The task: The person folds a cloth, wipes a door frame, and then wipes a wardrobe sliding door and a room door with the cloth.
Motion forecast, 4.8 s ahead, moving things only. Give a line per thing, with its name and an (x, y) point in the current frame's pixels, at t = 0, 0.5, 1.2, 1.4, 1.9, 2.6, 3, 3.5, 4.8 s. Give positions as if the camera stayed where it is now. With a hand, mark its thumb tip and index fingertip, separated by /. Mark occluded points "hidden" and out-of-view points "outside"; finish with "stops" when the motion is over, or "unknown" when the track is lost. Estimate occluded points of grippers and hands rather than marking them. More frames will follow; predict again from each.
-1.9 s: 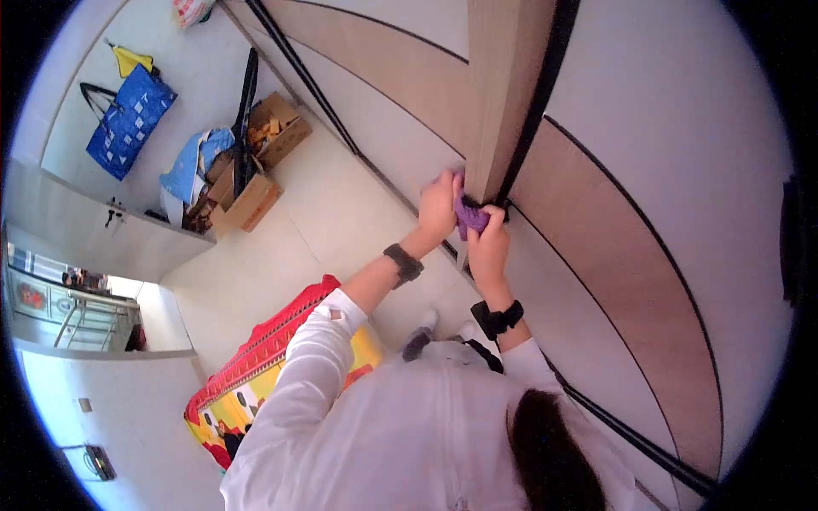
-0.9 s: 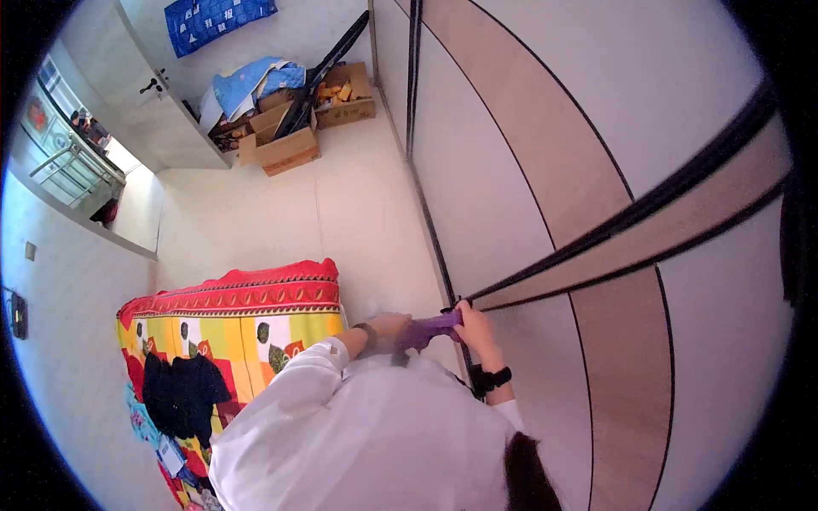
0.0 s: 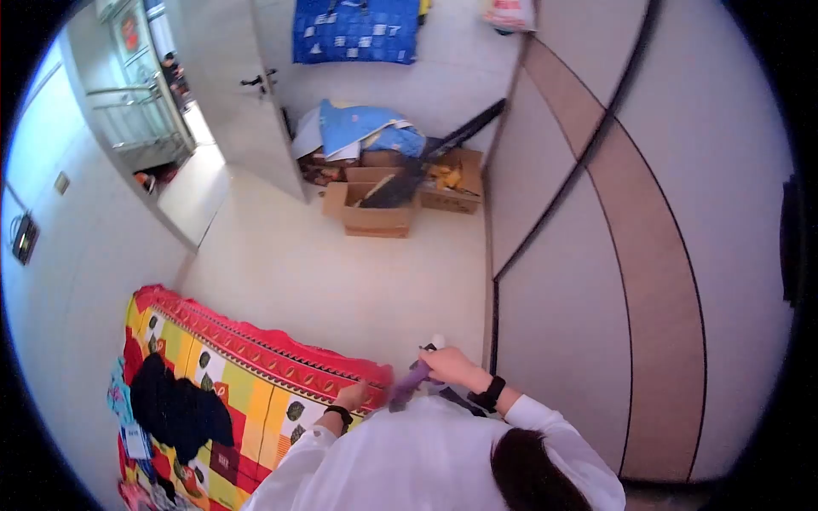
purple cloth with black trim: (410, 381) (397, 257) (327, 216) (290, 183) (268, 156) (244, 87) (252, 80) (253, 83) (245, 96)
grey wood-grain room door with black handle: (240, 87) (240, 87) (240, 87) (240, 87) (240, 87) (240, 87) (240, 87) (247, 52) (247, 66)
left hand: (371, 395)/(365, 390) (374, 323)/(365, 308) (330, 234)/(326, 234) (292, 198)/(293, 201) (263, 175)/(262, 175) (232, 88)/(231, 86) (247, 80)/(248, 75) (250, 84)/(251, 83) (238, 95)/(241, 100)
right hand: (429, 370)/(425, 359) (411, 258)/(402, 249) (330, 200)/(321, 193) (295, 174)/(287, 165) (276, 144)/(275, 137) (251, 102)/(256, 91) (251, 89)/(260, 82) (251, 82)/(254, 85) (245, 95)/(249, 98)

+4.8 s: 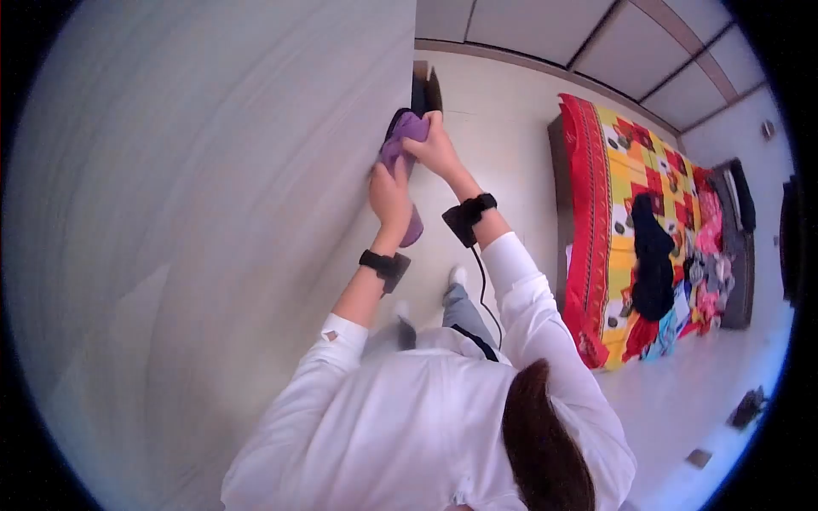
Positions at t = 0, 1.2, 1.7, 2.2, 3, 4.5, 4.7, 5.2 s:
purple cloth with black trim: (400, 147) (517, 283) (545, 366) (553, 421) (508, 494) outside outside outside
grey wood-grain room door with black handle: (224, 224) (248, 300) (261, 261) (313, 293) (381, 417) (391, 491) stops
left hand: (401, 163)/(391, 174) (509, 292)/(491, 288) (533, 384)/(519, 374) (539, 426)/(533, 410) (515, 490)/(514, 470) outside outside outside
right hand: (403, 141)/(423, 123) (518, 294)/(547, 291) (543, 365)/(563, 368) (551, 428)/(565, 429) (521, 505)/(533, 504) outside outside outside

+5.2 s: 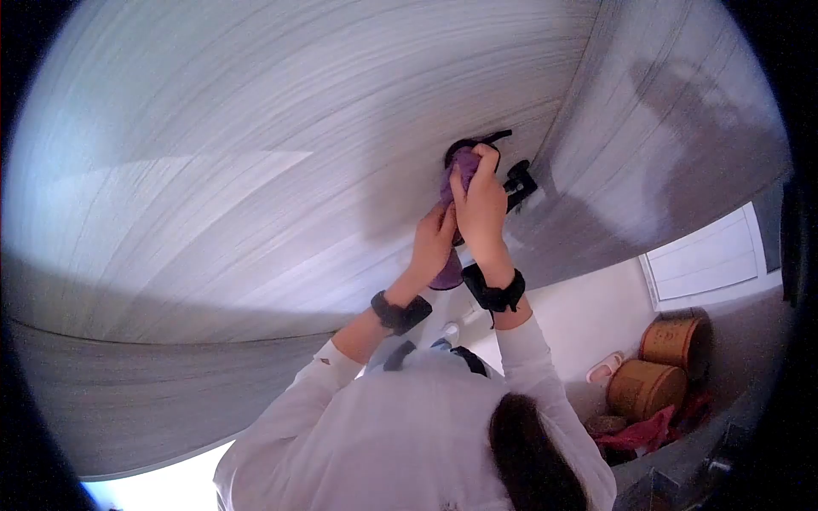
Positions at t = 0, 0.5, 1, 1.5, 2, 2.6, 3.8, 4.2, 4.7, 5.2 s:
purple cloth with black trim: (456, 179) (388, 201) (423, 179) (492, 203) (481, 196) (396, 272) (455, 200) (559, 153) (590, 145) (561, 159)
left hand: (451, 209)/(455, 213) (395, 236)/(401, 227) (423, 211)/(427, 212) (489, 223)/(475, 202) (430, 254)/(433, 243) (426, 286)/(414, 275) (486, 227)/(474, 210) (530, 200)/(530, 181) (560, 199)/(571, 178) (553, 182)/(548, 170)
right hand: (453, 171)/(476, 151) (377, 208)/(394, 181) (414, 181)/(437, 156) (516, 152)/(526, 145) (503, 166)/(546, 167) (390, 309)/(371, 290) (460, 219)/(462, 205) (539, 178)/(554, 158) (585, 148)/(604, 136) (561, 156)/(567, 137)

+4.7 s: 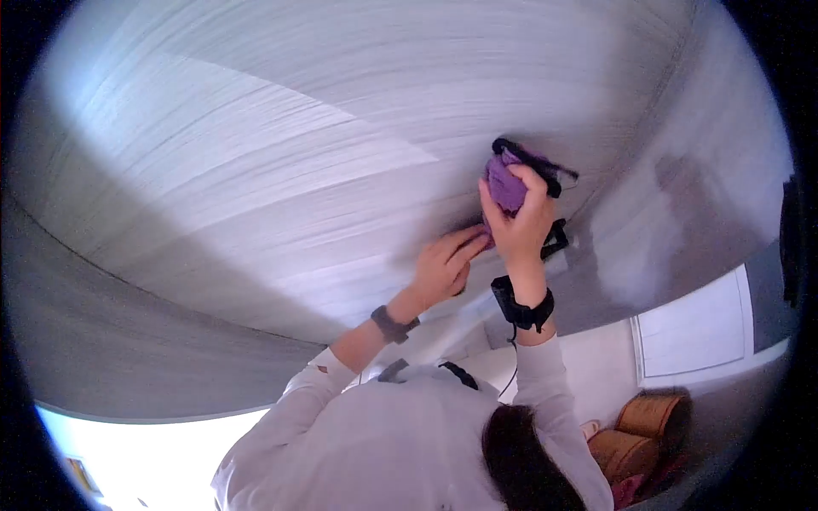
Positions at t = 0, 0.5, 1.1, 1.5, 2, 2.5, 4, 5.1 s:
purple cloth with black trim: (506, 185) (440, 203) (294, 242) (244, 256) (203, 254) (175, 254) (193, 218) (272, 238)
left hand: (466, 260)/(482, 232) (435, 236)/(433, 219) (259, 256)/(253, 238) (227, 263)/(213, 242) (200, 263)/(175, 246) (177, 254)/(161, 239) (199, 218)/(177, 199) (276, 243)/(254, 215)
right hand: (481, 187)/(512, 168) (420, 198)/(433, 167) (355, 253)/(360, 212) (380, 248)/(393, 220) (221, 268)/(208, 240) (181, 257)/(159, 228) (206, 226)/(178, 198) (281, 251)/(266, 216)

